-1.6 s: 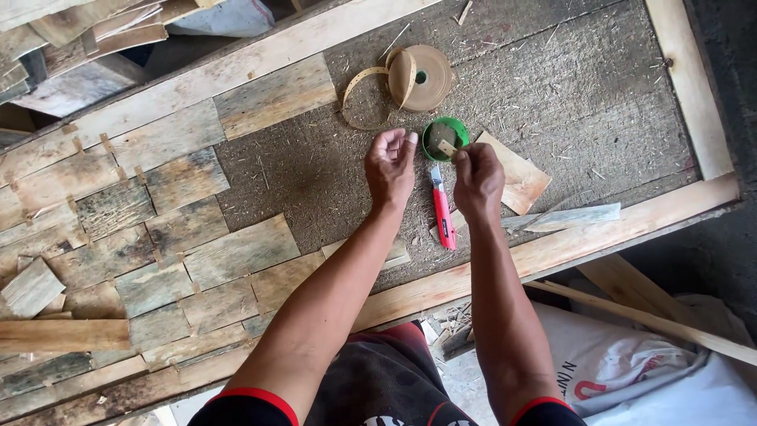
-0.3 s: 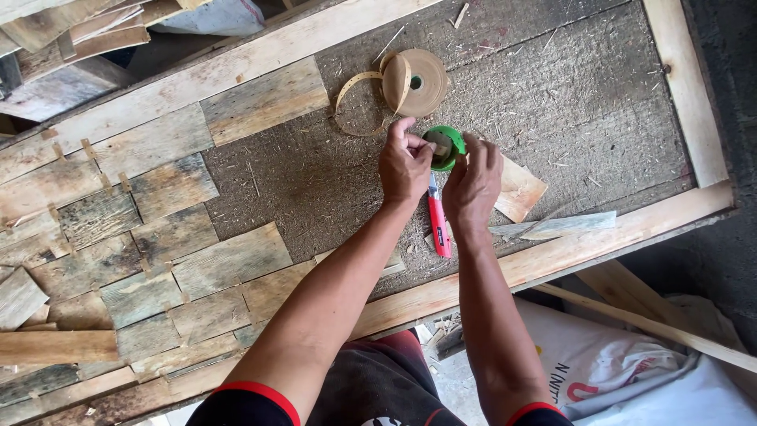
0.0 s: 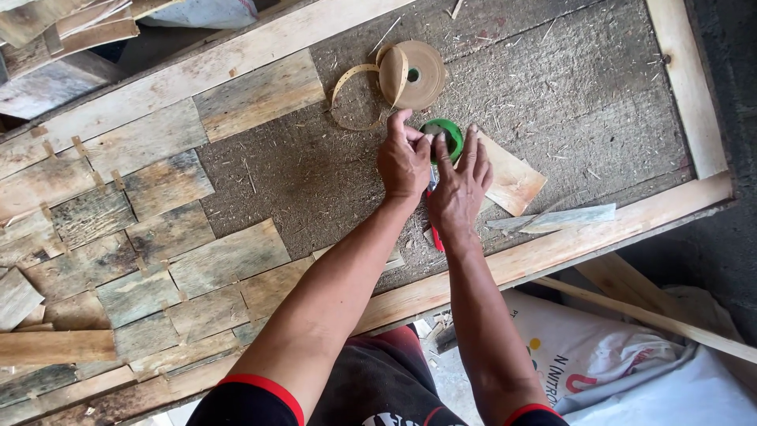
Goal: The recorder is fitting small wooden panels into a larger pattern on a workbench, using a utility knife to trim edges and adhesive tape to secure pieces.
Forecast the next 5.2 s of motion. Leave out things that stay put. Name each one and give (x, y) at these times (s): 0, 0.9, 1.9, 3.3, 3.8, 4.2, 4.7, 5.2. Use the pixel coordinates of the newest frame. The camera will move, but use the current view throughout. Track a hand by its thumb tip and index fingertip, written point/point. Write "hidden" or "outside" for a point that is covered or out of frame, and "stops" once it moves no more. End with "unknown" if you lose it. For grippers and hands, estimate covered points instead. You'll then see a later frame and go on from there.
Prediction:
small piece of brown tape: (429, 140) (306, 184) (215, 110) (205, 103) stops
left hand: (428, 134)/(409, 109) (288, 189)/(272, 181) (214, 149)/(200, 127) (205, 145)/(197, 118) (205, 146)/(195, 119) (200, 148)/(191, 119) (196, 148)/(188, 116) (194, 146)/(190, 116)
right hand: (438, 174)/(436, 135) (298, 186)/(298, 185) (198, 102)/(202, 104) (184, 95)/(190, 95) (188, 82)/(196, 75) (187, 82)/(205, 78) (188, 107)/(195, 79) (201, 106)/(212, 76)

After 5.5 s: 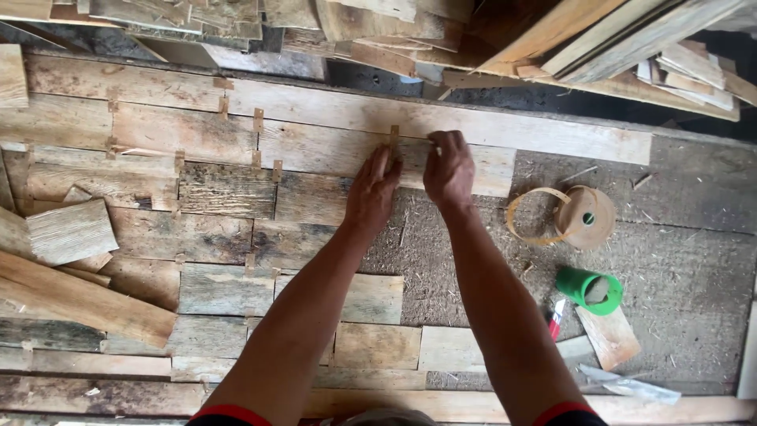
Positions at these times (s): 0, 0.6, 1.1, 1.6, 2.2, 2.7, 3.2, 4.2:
left hand: (390, 170)/(403, 152) (373, 179)/(375, 151) (297, 380)/(287, 365) outside (249, 413)/(248, 406) (202, 349)/(202, 344) (193, 371)/(208, 377) (296, 394)/(301, 397)
right hand: (424, 144)/(427, 140) (459, 183)/(492, 159) (406, 231)/(383, 206) (408, 238)/(406, 219) (524, 372)/(520, 366) (528, 414)/(536, 405) (513, 393)/(513, 396) (576, 333)/(569, 312)

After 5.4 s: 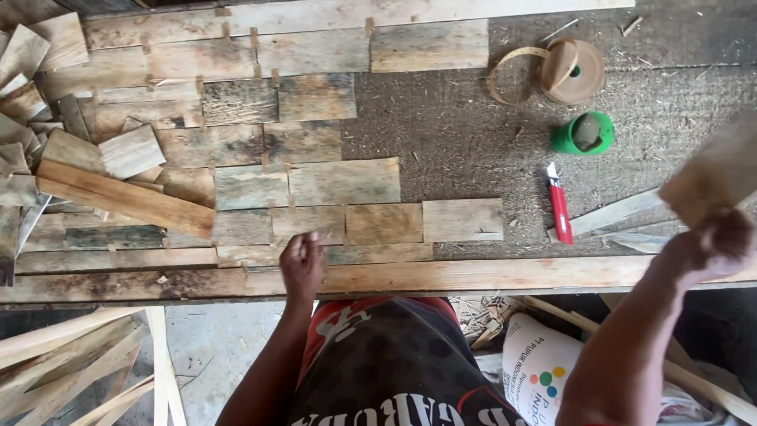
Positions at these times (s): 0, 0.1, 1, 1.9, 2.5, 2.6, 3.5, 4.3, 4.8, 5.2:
short tan wood panel: (713, 175) (625, 159) (342, 124) (343, 120) (346, 120) (346, 121) (344, 118) stops
red utility knife: (559, 206) (559, 206) (559, 206) (559, 206) (559, 206) (559, 206) (555, 210) (356, 114) (355, 121) (357, 134)
left hand: (315, 236)/(321, 238) (331, 219)/(335, 219) (329, 131)/(316, 115) (349, 131)/(350, 100) (352, 132)/(353, 101) (353, 135)/(353, 101) (345, 169)/(351, 92) (346, 139)/(354, 102) (353, 140)/(353, 96) (351, 137)/(355, 105)
right hand: (708, 216)/(715, 218) (624, 209)/(631, 204) (365, 156)/(366, 148) (364, 155)/(365, 147) (442, 170)/(449, 162) (491, 190)/(506, 182) (545, 231)/(557, 223) (367, 144)/(364, 102) (369, 151)/(363, 111) (371, 159)/(363, 127)

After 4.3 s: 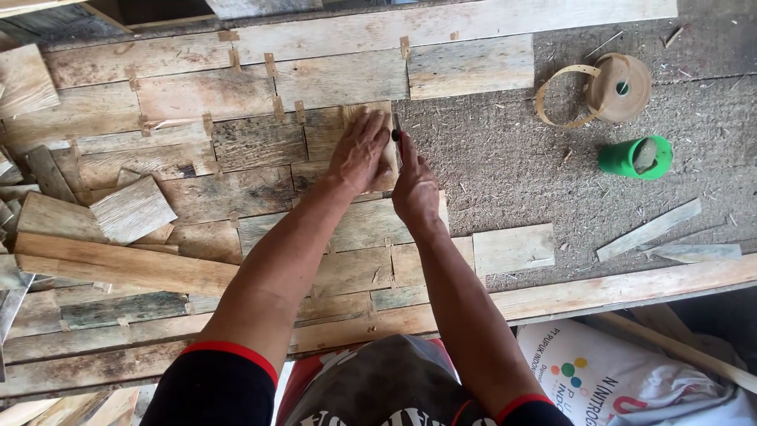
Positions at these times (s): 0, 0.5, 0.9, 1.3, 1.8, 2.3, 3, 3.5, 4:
red utility knife: (399, 144) (394, 149) (397, 163) (401, 179) (397, 135) (392, 153) (396, 140) (396, 167) (401, 143)
right hand: (410, 174)/(406, 130) (411, 179)/(402, 137) (414, 187)/(402, 154) (422, 203)/(409, 168) (415, 158)/(405, 125) (410, 169)/(399, 143) (414, 166)/(407, 132) (415, 186)/(403, 160) (422, 165)/(409, 135)

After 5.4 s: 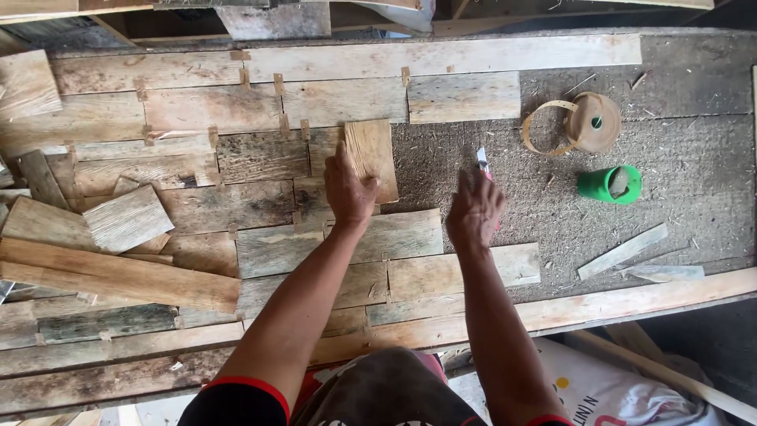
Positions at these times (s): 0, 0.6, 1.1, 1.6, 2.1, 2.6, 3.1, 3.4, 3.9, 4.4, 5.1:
short tan wood panel: (371, 161) (307, 219) (303, 245) (313, 240) (323, 244) (323, 250) (330, 242) stops
red utility knife: (486, 178) (485, 186) (485, 186) (485, 186) (485, 186) (485, 186) (486, 192) (526, 226) (544, 227) (532, 240) (528, 241)
long orange-brown wood strip: (118, 275) (118, 275) (118, 275) (118, 275) (118, 275) (118, 275) (118, 275) (118, 275) (96, 272) (97, 301) (95, 290)
olive-tan wood offcut: (46, 225) (46, 225) (46, 225) (46, 225) (46, 225) (46, 225) (46, 225) (46, 225) (46, 225) (46, 225) (30, 198)
thin grey wood strip: (623, 251) (623, 251) (623, 251) (623, 251) (638, 226) (618, 230) stops
left hand: (376, 176)/(337, 140) (308, 232)/(272, 218) (298, 257)/(273, 243) (293, 253)/(290, 246) (313, 262)/(309, 255) (329, 270)/(324, 271) (275, 297)/(268, 295) (167, 300)/(162, 303) (124, 271)/(111, 266) (133, 260)/(115, 263) (79, 210)/(69, 208)
right hand: (465, 191)/(465, 165) (398, 173)/(389, 163) (397, 170)/(399, 167) (546, 209)/(539, 211) (581, 235)/(613, 225) (492, 213)/(507, 201) (483, 209)/(507, 203) (526, 244)/(547, 245) (534, 236)/(563, 228) (494, 235)/(514, 216) (450, 234)/(457, 215)

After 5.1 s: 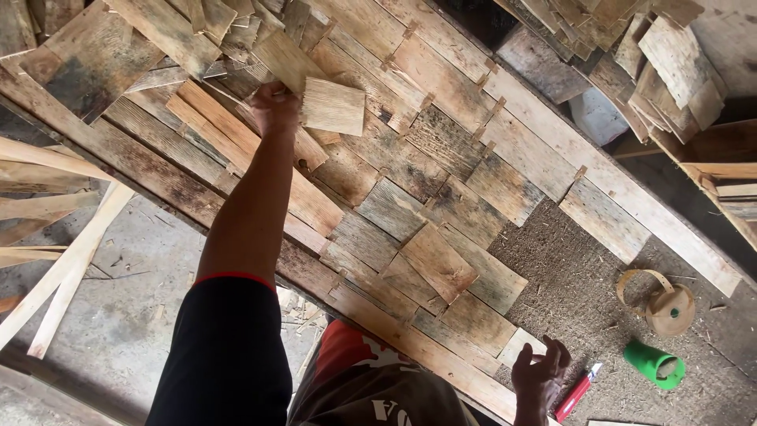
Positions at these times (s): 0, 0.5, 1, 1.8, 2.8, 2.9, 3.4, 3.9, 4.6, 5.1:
long pale wood panel: hidden hidden hidden (341, 146) (508, 295) (518, 304) (541, 306) (540, 317) (523, 323) (506, 323)
olive-tan wood offcut: (287, 62) (316, 72) stops
left hand: (292, 92)/(285, 84) (259, 65)/(248, 47) (272, 56)/(251, 53) (386, 201)/(380, 198) (458, 240)/(456, 238) (470, 244)/(468, 242) (495, 256)/(496, 247) (492, 257)/(492, 256) (484, 269)/(480, 265) (453, 285)/(449, 283)
right hand: (528, 346)/(547, 337) (520, 343)/(530, 335) (514, 341)/(523, 332) (471, 294)/(476, 281) (537, 329)/(540, 327) (556, 337)/(566, 333) (575, 351)/(592, 342) (577, 353)/(580, 345) (564, 349)/(567, 340) (553, 339)/(559, 330)

